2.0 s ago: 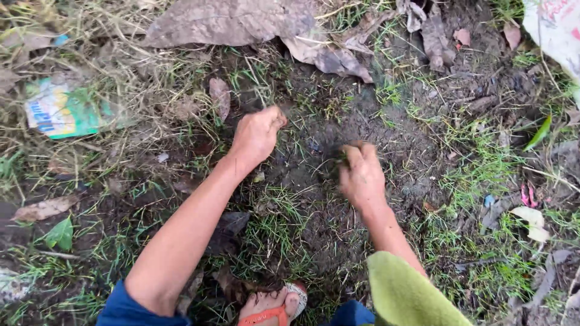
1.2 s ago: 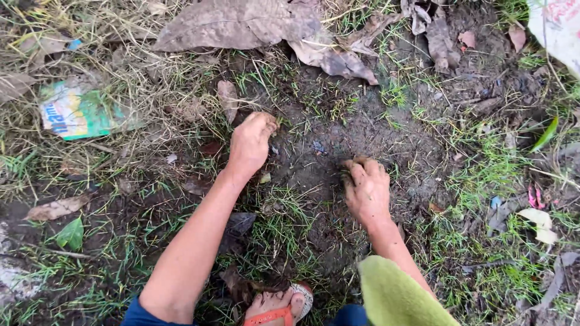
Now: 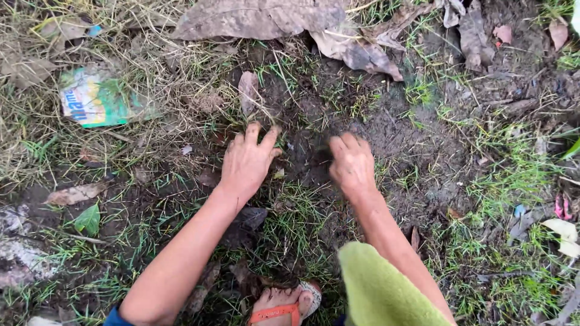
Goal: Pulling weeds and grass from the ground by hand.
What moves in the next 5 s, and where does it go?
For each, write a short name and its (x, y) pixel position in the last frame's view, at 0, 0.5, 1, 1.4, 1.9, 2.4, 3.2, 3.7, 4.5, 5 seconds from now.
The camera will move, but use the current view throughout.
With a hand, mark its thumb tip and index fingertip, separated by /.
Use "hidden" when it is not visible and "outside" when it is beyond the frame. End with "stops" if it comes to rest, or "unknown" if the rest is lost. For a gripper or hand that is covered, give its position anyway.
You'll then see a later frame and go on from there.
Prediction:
dark muddy dead leaf: (245, 225) (245, 225) (245, 225) (182, 244) (97, 287) stops
tuft of dry grass and weeds: (259, 118) (236, 117) (233, 111) hidden hidden hidden hidden hidden hidden hidden
small muddy grass tuft: (333, 147) (277, 171) (273, 201) (360, 200) (241, 210) (245, 222) hidden hidden hidden hidden
left hand: (279, 152)/(275, 129) (258, 139)/(249, 145) (261, 147)/(251, 122) (172, 249)/(188, 239) (214, 206)/(219, 188) (213, 186)/(214, 168) (222, 171)/(226, 155) (227, 178)/(226, 157) (251, 175)/(252, 181) (216, 187)/(211, 167)
right hand: (340, 154)/(334, 146) (278, 184)/(273, 167) (277, 218)/(296, 189) (370, 215)/(367, 198) (257, 216)/(245, 212) (262, 226)/(240, 216) (270, 207)/(260, 187) (344, 233)/(354, 235) (353, 196)/(364, 168) (346, 195)/(361, 169)

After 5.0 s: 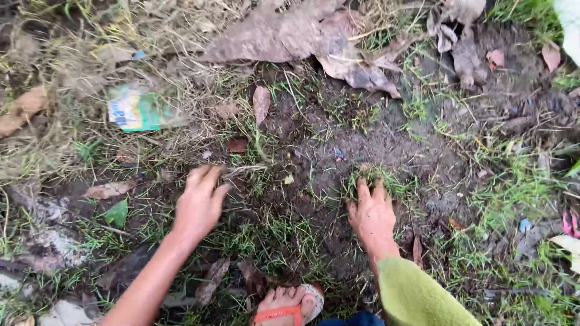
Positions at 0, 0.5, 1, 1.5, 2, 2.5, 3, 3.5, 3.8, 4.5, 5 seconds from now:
left hand: (226, 186)/(222, 168) (257, 156)/(261, 155) (266, 128)/(258, 109) (264, 125)/(264, 134) (350, 151)/(358, 114) (347, 159)/(360, 119) (348, 159)/(358, 120) (338, 159)/(347, 121) (379, 149)/(372, 128) (468, 204)/(469, 201) (449, 211)/(447, 208)
right hand: (348, 200)/(362, 175) (339, 203)/(356, 184) (334, 210)/(361, 183) (343, 213)/(358, 185) (372, 195)/(363, 182) (391, 234)/(389, 225) (475, 248)/(475, 250) (450, 199)/(455, 188) (437, 241)/(437, 239) (490, 207)/(495, 196) (502, 182)/(520, 166)

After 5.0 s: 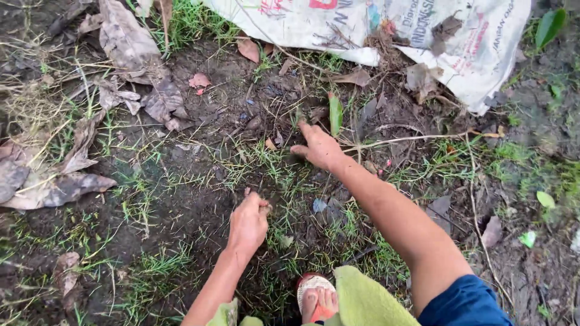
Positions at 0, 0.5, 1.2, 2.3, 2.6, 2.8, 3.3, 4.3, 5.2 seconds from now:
clump of green grass: hidden hidden hidden hidden hidden hidden (312, 134) (297, 143) (302, 134)
long green leaf: (335, 114) (342, 115) (355, 118) (344, 118) stops
left hand: (263, 209)/(262, 207) (213, 225)/(181, 203) (213, 211)/(188, 189) (281, 203)/(264, 181) (259, 209)/(265, 202) (257, 212)/(265, 208) (287, 210)/(263, 211) (268, 207)/(268, 202) (267, 205)/(266, 200)
right hand: (293, 149)/(302, 125) (337, 115)/(340, 110) (293, 147)/(294, 129) (302, 145)/(297, 122) (313, 138)/(315, 134) (301, 149)/(303, 135) (307, 141)/(314, 133) (285, 161)/(283, 156) (318, 155)/(309, 142)

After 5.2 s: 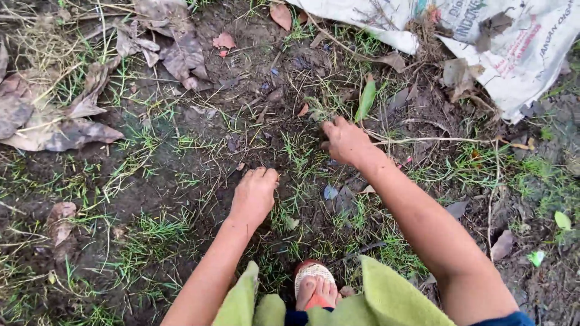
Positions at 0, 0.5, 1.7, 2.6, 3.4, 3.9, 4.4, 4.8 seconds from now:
clump of green grass: (321, 116) (331, 101) (302, 161) (315, 171) (335, 161) (322, 165) (354, 148) (352, 110)
right hand: (334, 141)/(327, 126) (328, 135)/(327, 120) (302, 167)/(294, 160) (322, 180)/(321, 171) (339, 192)/(320, 172) (320, 184)/(329, 183) (330, 181)/(339, 147) (344, 125)/(343, 126)

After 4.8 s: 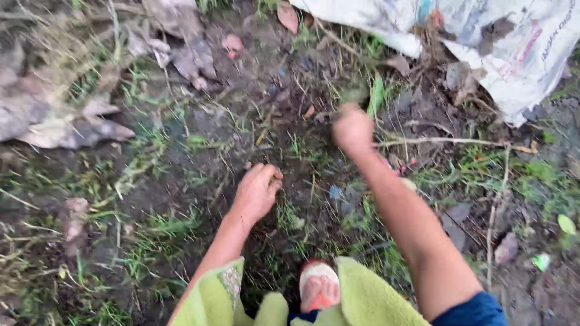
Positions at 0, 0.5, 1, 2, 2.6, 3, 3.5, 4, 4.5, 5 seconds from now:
clump of green grass: (348, 103) (290, 118) (295, 140) (295, 171) (322, 200) (298, 214) (289, 193) (282, 183) (299, 150) (327, 172)
left hand: (279, 182)/(276, 175) (280, 181)/(271, 175) (269, 165)/(266, 165) (276, 194)/(274, 193) (280, 226)/(297, 212) (216, 232)/(218, 229) (268, 209)/(251, 206) (270, 218)/(252, 201) stops
right hand: (340, 119)/(339, 120) (307, 140)/(304, 134) (311, 153)/(304, 147) (316, 190)/(302, 181) (333, 213)/(335, 206) (315, 235)/(299, 228) (278, 207)/(300, 197) (289, 202)/(294, 193) (293, 184)/(305, 172) (339, 187)/(350, 186)

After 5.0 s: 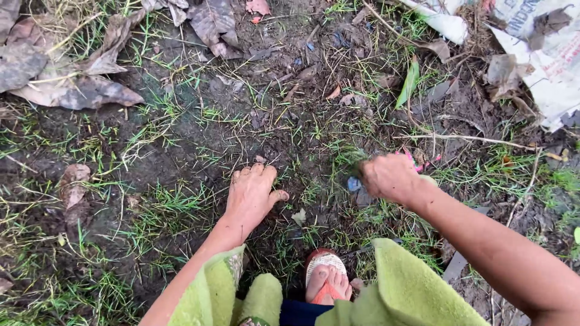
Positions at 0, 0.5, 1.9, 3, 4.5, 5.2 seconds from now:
clump of green grass: (350, 161) (322, 201) (333, 94) (226, 134) (223, 128) (290, 94)
left hand: (286, 197)/(269, 177) (286, 196)/(271, 173) (273, 185)/(268, 181) (186, 164)/(176, 153) (178, 169)/(179, 164) (174, 136)/(172, 131)
right hand: (361, 179)/(371, 179) (333, 211)/(341, 210) (328, 118)/(335, 113) (247, 153)/(242, 147) (242, 128)/(245, 130) (304, 114)/(307, 108)

